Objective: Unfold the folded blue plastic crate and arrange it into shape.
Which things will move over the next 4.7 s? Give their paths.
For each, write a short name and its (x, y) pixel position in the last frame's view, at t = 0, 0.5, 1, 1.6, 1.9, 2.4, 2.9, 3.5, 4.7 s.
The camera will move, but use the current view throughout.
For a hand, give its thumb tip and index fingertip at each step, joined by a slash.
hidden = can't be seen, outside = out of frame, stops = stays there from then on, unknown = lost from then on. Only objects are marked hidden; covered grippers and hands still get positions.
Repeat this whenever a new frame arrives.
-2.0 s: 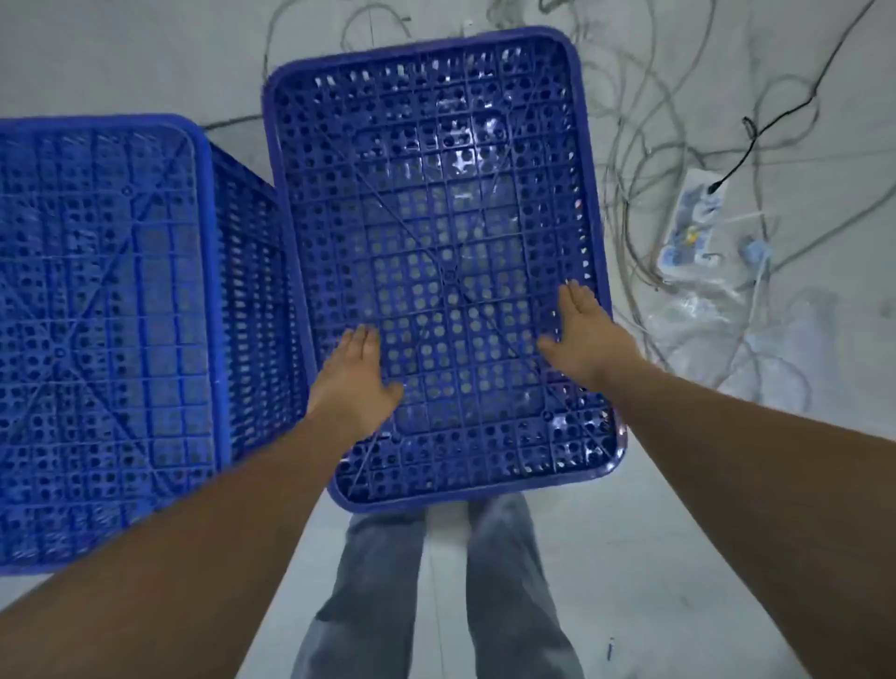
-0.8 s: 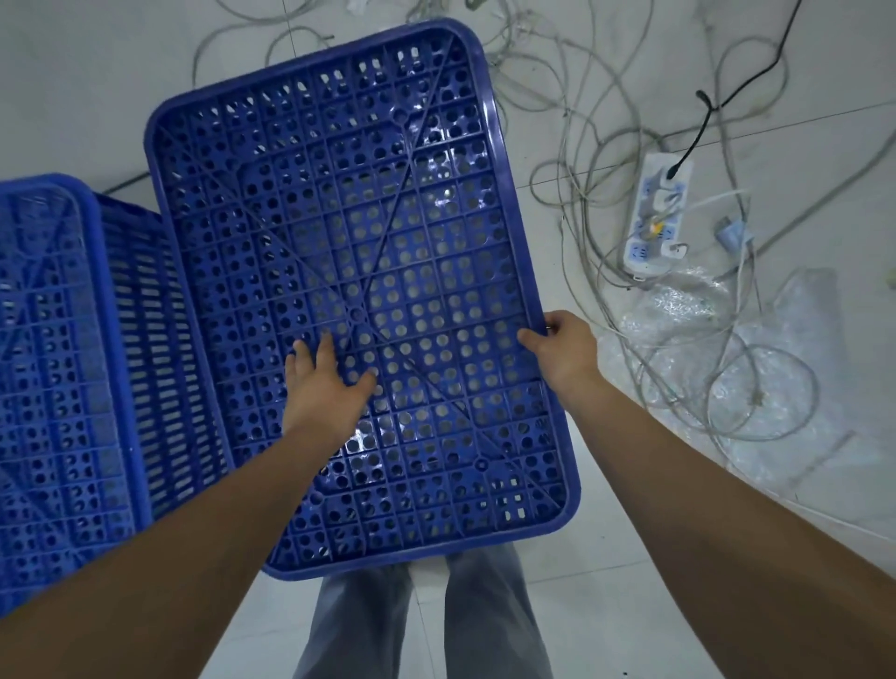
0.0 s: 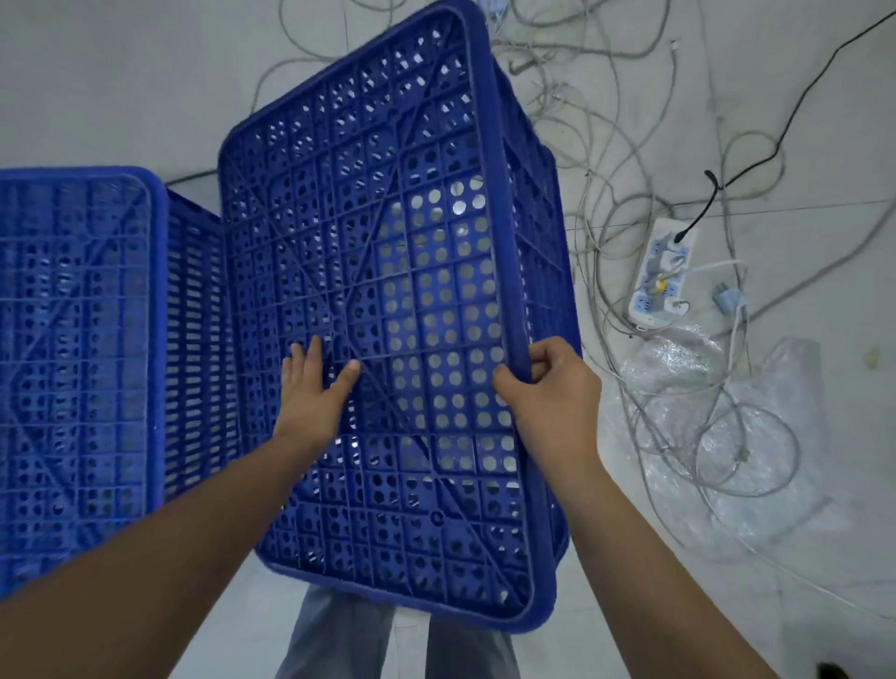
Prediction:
dark blue perforated plastic crate: (399, 315) (456, 331) (411, 343) (429, 316) (464, 305) (523, 310) (522, 318) (377, 327) (417, 324)
left hand: (357, 359)/(315, 331) (335, 313)/(366, 330) (287, 345)/(282, 328) (311, 328)/(321, 326) (344, 317)/(348, 308) (389, 304)/(393, 289) (373, 313)/(385, 302) (246, 320)/(231, 305) (374, 357)/(351, 293)
right hand: (498, 364)/(520, 370) (356, 385)/(387, 396) (246, 405)/(266, 389) (543, 299)/(576, 295) (579, 293)/(598, 302) (642, 297)/(658, 307) (631, 308)/(638, 320) (430, 340)/(445, 330) (332, 438)/(326, 411)

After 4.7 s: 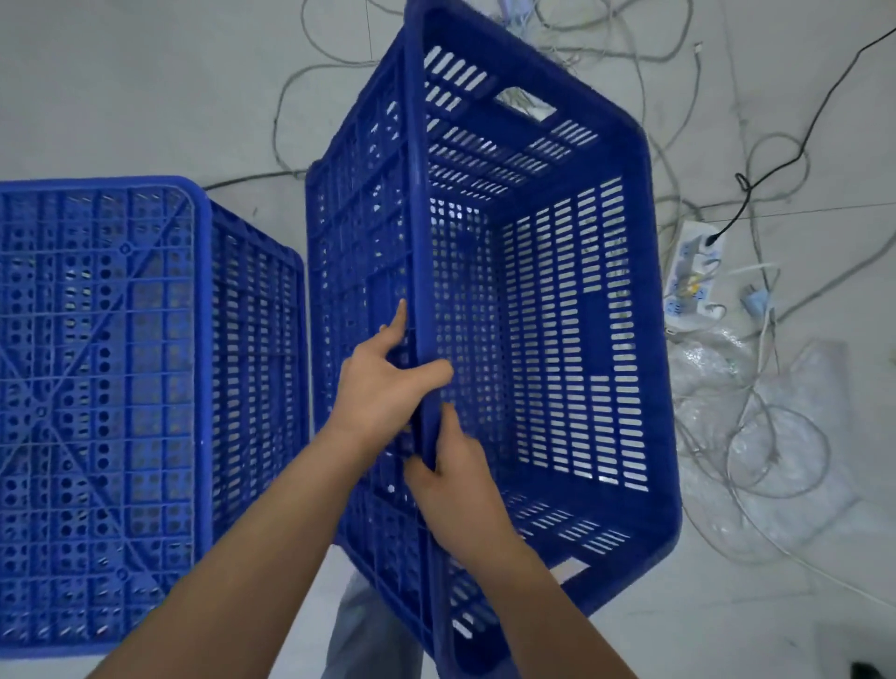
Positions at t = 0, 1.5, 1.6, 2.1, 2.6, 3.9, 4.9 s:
dark blue perforated plastic crate: (490, 336) (489, 352) (487, 352) (488, 346) (457, 344) (460, 405) (472, 418)
left hand: (452, 372)/(418, 305) (368, 387)/(359, 297) (356, 386)/(373, 332) (333, 386)/(350, 351) (342, 452)/(346, 417) (421, 581)/(415, 552) (384, 494)/(367, 473)
right hand: (407, 454)/(400, 427) (359, 486)/(380, 448) (358, 489)/(382, 454) (366, 496)/(384, 462) (427, 534)/(433, 500) (547, 595)/(534, 568) (552, 526)/(562, 518)

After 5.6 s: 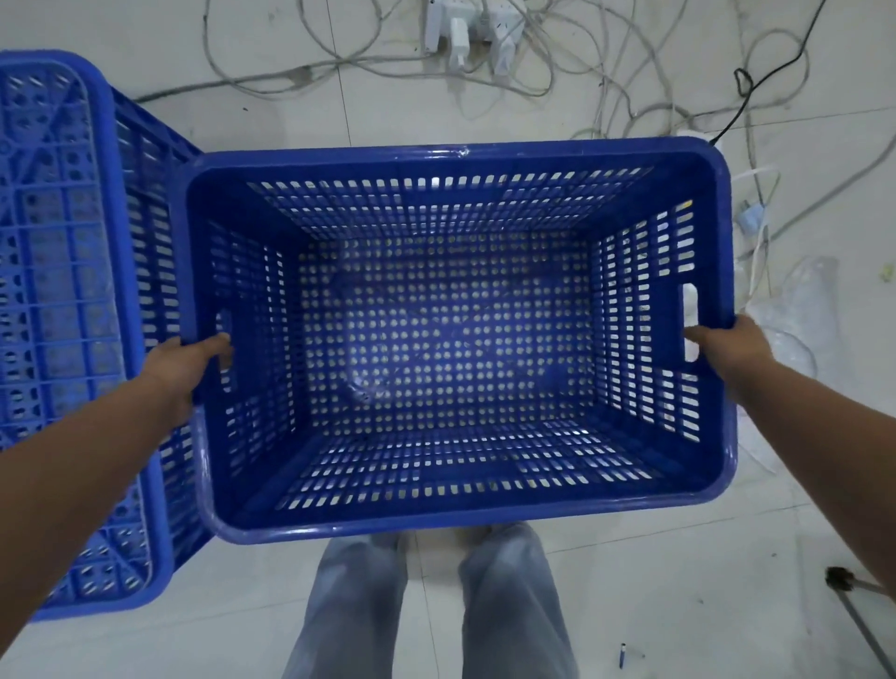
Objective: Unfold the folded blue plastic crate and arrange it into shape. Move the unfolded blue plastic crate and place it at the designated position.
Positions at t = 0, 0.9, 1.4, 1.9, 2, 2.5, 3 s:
dark blue perforated plastic crate: (455, 336) (552, 566) hidden hidden hidden hidden hidden
left hand: (229, 331)/(219, 347) outside unknown
right hand: (685, 330)/(708, 323) outside unknown

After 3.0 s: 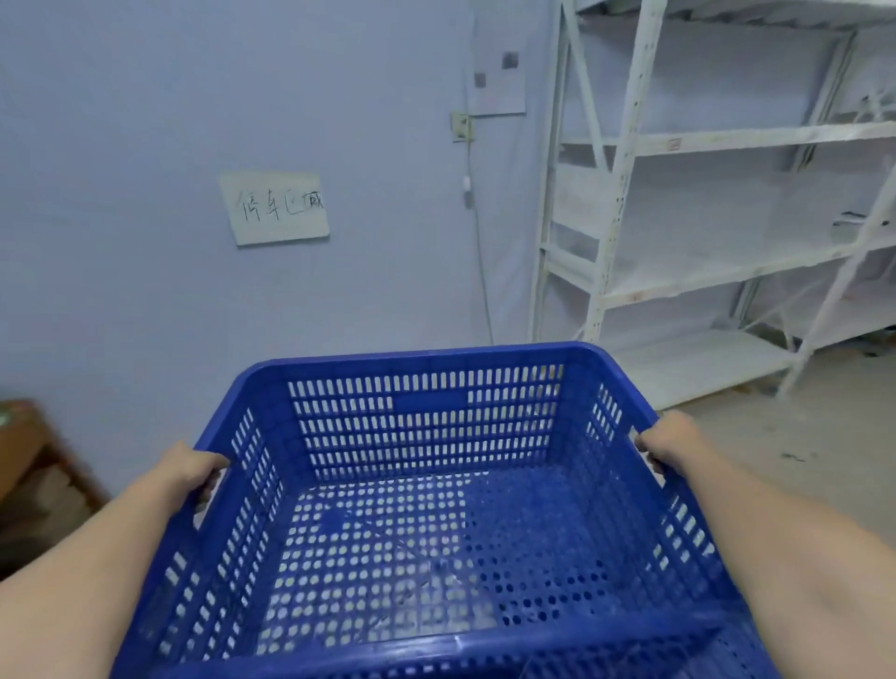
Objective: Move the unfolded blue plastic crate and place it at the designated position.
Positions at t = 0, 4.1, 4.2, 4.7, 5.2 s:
dark blue perforated plastic crate: (427, 518) (337, 424) (338, 425) (335, 379) (335, 379)
left hand: (219, 474)/(208, 481) (285, 462)/(286, 466) (289, 463)/(280, 475) (332, 402)/(330, 404) (319, 271)/(317, 269)
right hand: (645, 450)/(651, 457) (411, 437)/(410, 437) (409, 436)/(409, 438) (377, 399)/(378, 399) (362, 284)/(366, 277)

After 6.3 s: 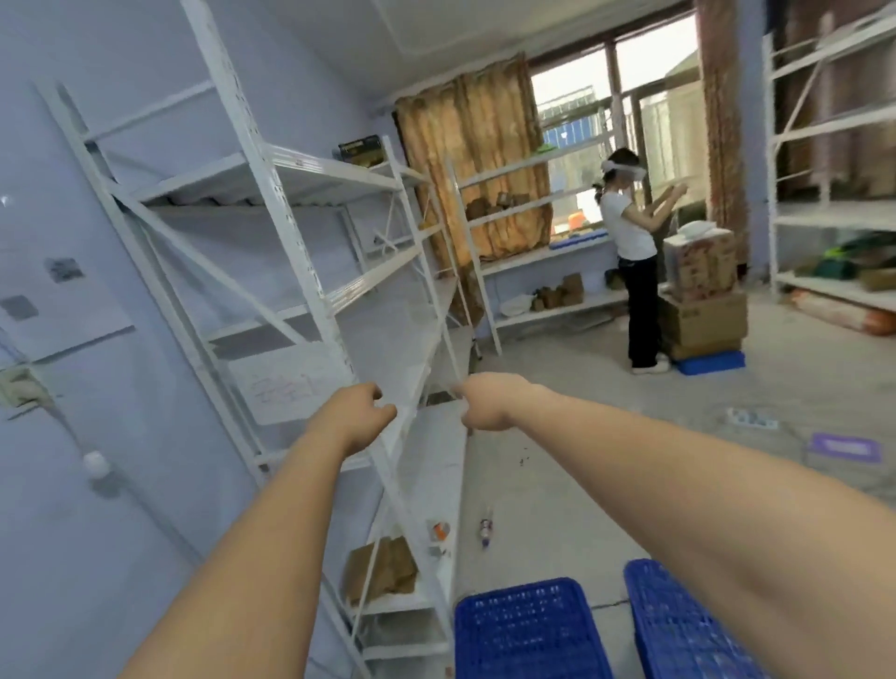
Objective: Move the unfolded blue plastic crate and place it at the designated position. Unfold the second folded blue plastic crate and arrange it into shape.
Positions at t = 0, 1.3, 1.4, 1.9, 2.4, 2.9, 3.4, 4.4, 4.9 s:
blue perforated plastic crate: (693, 637) (693, 637) (693, 637) (693, 637) (693, 637) (693, 637) (747, 662) (791, 662) (810, 652)
left hand: (389, 403)/(377, 393) (636, 290)/(617, 287) (651, 288)/(631, 287) (705, 309)/(680, 309) (732, 500)/(710, 498) outside outside outside outside
right hand: (464, 412)/(457, 392) (728, 277)/(723, 262) (738, 275)/(732, 260) (775, 295)/(768, 289) (790, 496)/(782, 486) outside outside (873, 676)/outside outside

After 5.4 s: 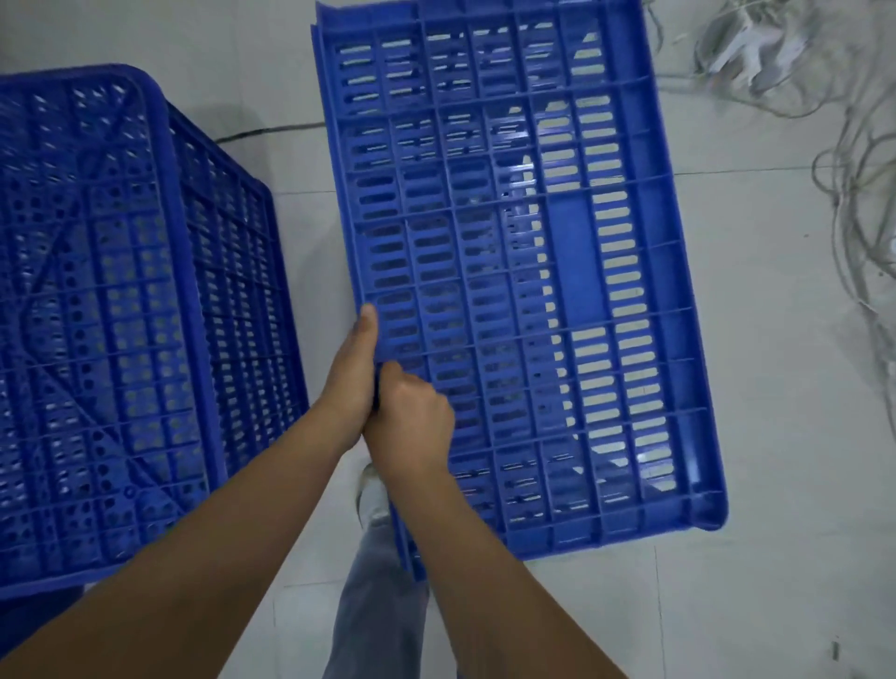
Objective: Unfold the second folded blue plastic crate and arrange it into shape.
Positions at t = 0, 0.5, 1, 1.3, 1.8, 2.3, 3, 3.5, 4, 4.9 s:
blue perforated plastic crate: (518, 280) (513, 272) (691, 317) (699, 319) (745, 342) (546, 337) (542, 347) (530, 317) (587, 287) (581, 275)
left hand: (381, 305)/(403, 317) (373, 312)/(315, 284) (396, 305)/(326, 255) (397, 307)/(312, 258) (405, 270)/(384, 294) (368, 325)/(364, 296) (325, 351)/(307, 325) (357, 336)/(344, 311) (370, 336)/(347, 318) (357, 393)/(352, 390)
right hand: (381, 412)/(386, 401) (632, 236)/(633, 214) (632, 291)/(605, 320) (625, 301)/(608, 331) (547, 327)/(561, 368) (338, 385)/(342, 373) (615, 385)/(647, 355) (643, 357)/(666, 336) (650, 356)/(709, 323) (625, 261)/(658, 222)

